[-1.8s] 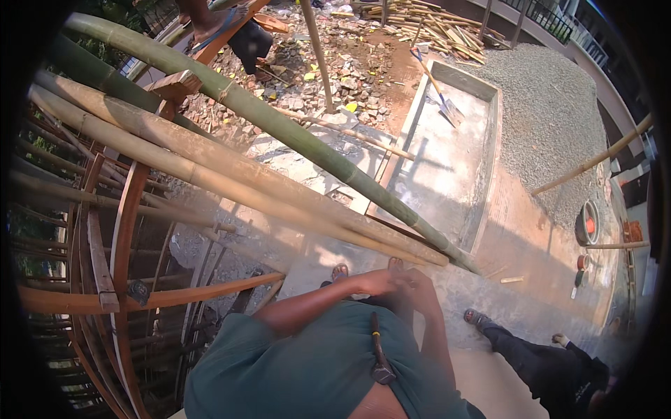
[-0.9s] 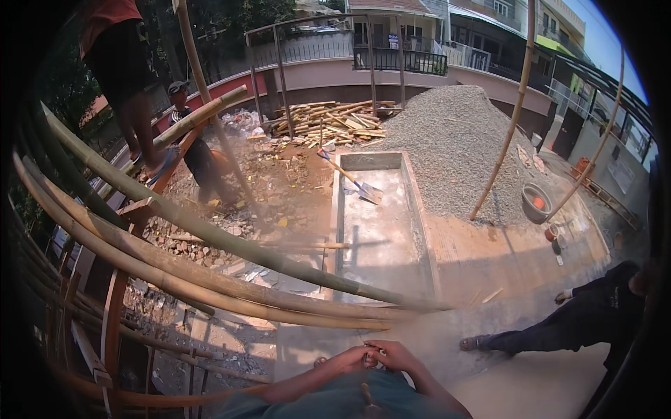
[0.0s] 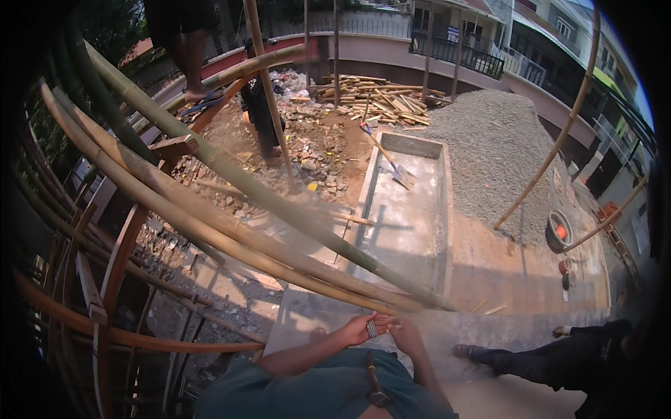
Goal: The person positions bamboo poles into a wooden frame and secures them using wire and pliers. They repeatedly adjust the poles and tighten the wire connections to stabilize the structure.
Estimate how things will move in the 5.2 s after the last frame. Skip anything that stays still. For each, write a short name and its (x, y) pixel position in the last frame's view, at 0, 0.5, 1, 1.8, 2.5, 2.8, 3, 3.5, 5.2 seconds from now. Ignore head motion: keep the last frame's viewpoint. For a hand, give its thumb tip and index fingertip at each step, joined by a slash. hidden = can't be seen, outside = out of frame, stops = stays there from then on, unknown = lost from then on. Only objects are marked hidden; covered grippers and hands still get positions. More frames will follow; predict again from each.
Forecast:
bunch of metal nails: (371, 329) (364, 328) (363, 313) (351, 306) (324, 311) (324, 272) (324, 261) hidden (303, 340)
left hand: (375, 312)/(387, 317) (372, 309)/(384, 315) (368, 300)/(375, 310) (349, 288)/(360, 300) (313, 290)/(326, 299) (318, 257)/(329, 260) (310, 250)/(320, 254) (199, 196)/(209, 195) (295, 326)/(313, 326)
right hand: (389, 327)/(392, 322) (378, 324)/(379, 323) (373, 320)/(374, 321) (350, 308)/(350, 314) (327, 308)/(329, 321) (328, 275)/(329, 288) (329, 264)/(329, 278) (295, 218)/(297, 230) (304, 340)/(312, 347)

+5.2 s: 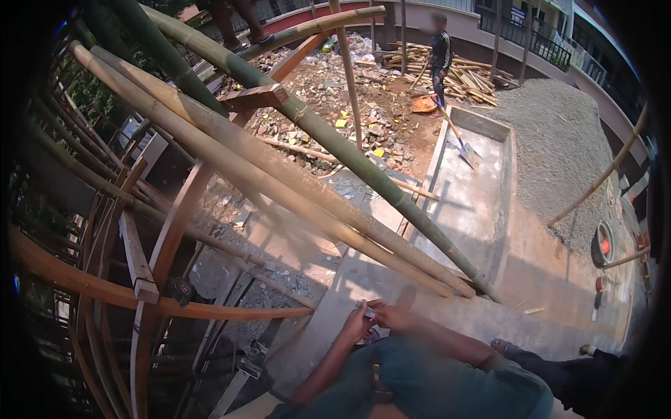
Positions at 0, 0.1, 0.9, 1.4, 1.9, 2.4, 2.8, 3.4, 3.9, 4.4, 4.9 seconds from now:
bunch of metal nails: (369, 313) (365, 315) (474, 303) (438, 339) (440, 341) (442, 342) (438, 338) (459, 307) (477, 275) (449, 226) (351, 38)
left hand: (364, 299)/(381, 299) (358, 303)/(376, 303) (402, 235)/(402, 221) (433, 138)/(431, 129) (418, 129)/(426, 135) (423, 130)/(427, 128) (410, 121)/(411, 126) (402, 112)/(404, 118) (406, 118)/(405, 127) (315, 73)/(296, 62) (163, 177)/(157, 171)
right hand: (372, 314)/(376, 322) (366, 318)/(371, 324) (472, 304)/(470, 312) (438, 339)/(431, 343) (406, 331)/(405, 336) (441, 343)/(432, 346) (438, 339)/(430, 343) (424, 319)/(426, 318) (474, 282)/(463, 284) (451, 231)/(445, 240) (359, 46)/(362, 61)

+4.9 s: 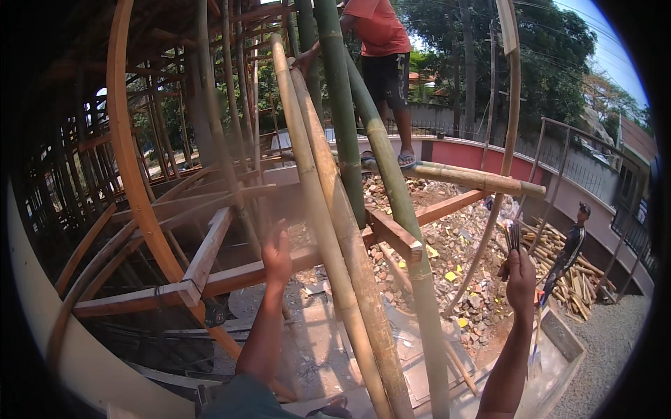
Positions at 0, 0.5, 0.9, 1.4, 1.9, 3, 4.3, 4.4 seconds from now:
bunch of metal nails: (513, 237) (415, 145) (464, 315) hidden hidden (455, 410) outside outside
thick weathered tan bamboo pole: (344, 225) (344, 225) (344, 225) (344, 225) (344, 225) (349, 227) outside hidden
slimmer smooth yellow bamboo pole: (323, 230) (330, 221) (303, 207) (276, 203) (287, 211) (309, 264) stops
left hand: (283, 233)/(283, 223) (342, 237)/(328, 217) (301, 225)/(321, 225) (294, 219)/(279, 214) (302, 228)/(276, 211) (388, 343)/(386, 327) unknown
right hand: (514, 250)/(507, 265) (419, 155)/(424, 171) (464, 323)/(455, 333) (403, 347)/(397, 352) (410, 354)/(404, 358) (450, 417)/(441, 416) outside outside

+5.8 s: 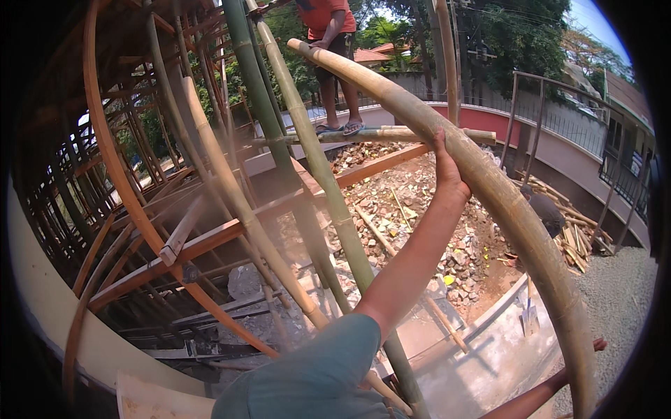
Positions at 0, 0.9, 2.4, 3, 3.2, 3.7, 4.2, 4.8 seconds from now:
bunch of metal nails: hidden hidden hidden hidden hidden (459, 375) (400, 365) (322, 340)
thick weathered tan bamboo pole: (477, 173) (412, 214) (446, 169) (439, 152) (380, 135) stops
left hand: (431, 130)/(461, 134) (435, 244)/(455, 250) (432, 155)/(438, 170) (439, 147)/(423, 149) (445, 163)/(438, 162) (371, 377)/(375, 376) (326, 377)/(327, 373) (304, 358)/(312, 354)
right hand: (590, 357)/(600, 342) (506, 341)/(518, 332) (502, 193)/(495, 184) outside outside (456, 380)/(448, 388) (382, 356)/(384, 365) (324, 345)/(325, 356)

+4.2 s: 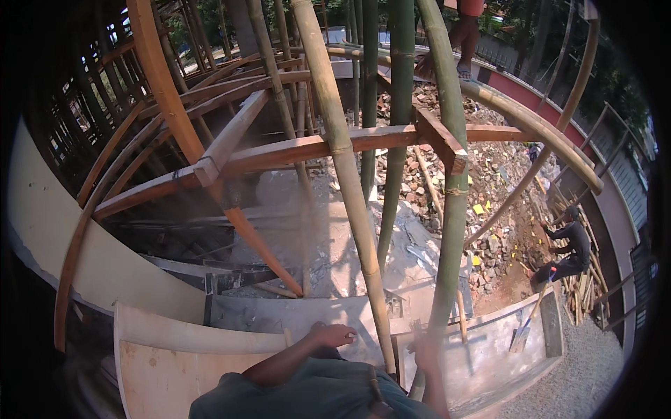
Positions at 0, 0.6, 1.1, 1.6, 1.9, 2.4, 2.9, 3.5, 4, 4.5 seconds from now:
bunch of metal nails: (431, 352) (371, 304) (366, 301) (313, 247) (303, 203) (289, 135) (280, 141) (275, 134) (273, 133) (285, 135)
thick weathered tan bamboo pole: (482, 95) (482, 95) (482, 95) (482, 95) (482, 95) (486, 109) (469, 111) (472, 115) (471, 119) (465, 113)
left hand: (354, 339)/(355, 332) (340, 314)/(347, 309) (373, 290)/(381, 312) (322, 238)/(323, 255) (281, 156)/(286, 168) (292, 134)/(290, 132) (284, 131)/(280, 133) (283, 125)/(275, 134) (283, 124)/(275, 136) (290, 128)/(284, 135)
right hand: (418, 336)/(414, 344) (373, 312)/(368, 323) (361, 307)/(357, 318) (402, 308)/(400, 312) (451, 292)/(452, 290) (552, 162)/(562, 138) (549, 181)/(555, 166) (543, 182)/(551, 164) (541, 187)/(548, 168) (542, 190)/(549, 167)

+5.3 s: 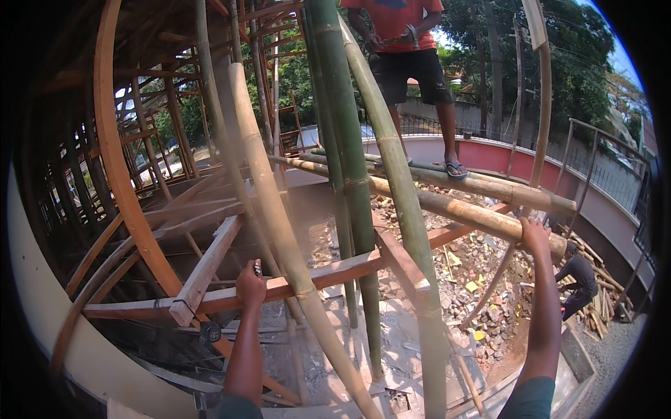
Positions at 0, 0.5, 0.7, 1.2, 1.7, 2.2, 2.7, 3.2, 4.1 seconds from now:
bunch of metal nails: (257, 269) (234, 261) (233, 264) (232, 266) (234, 267) (234, 269) (238, 268) (247, 263) (322, 416)
thick weathered tan bamboo pole: (432, 203) (435, 202) (438, 207) (424, 206) (429, 209) (414, 195) stops
left hand: (259, 261)/(255, 269) (240, 252)/(240, 260) (239, 255)/(237, 262) (238, 257)/(234, 260) (240, 258)/(235, 262) (238, 260)/(233, 263) (242, 264)/(238, 263) (251, 259)/(247, 261) (326, 398)/(351, 401)
right hand: (518, 249)/(523, 218) (501, 225)/(515, 212) (493, 238)/(502, 219) (478, 241)/(488, 221) (464, 226)/(479, 218) (483, 204)/(493, 195) (475, 338)/(472, 339) (453, 362)/(454, 356) (322, 418)/outside

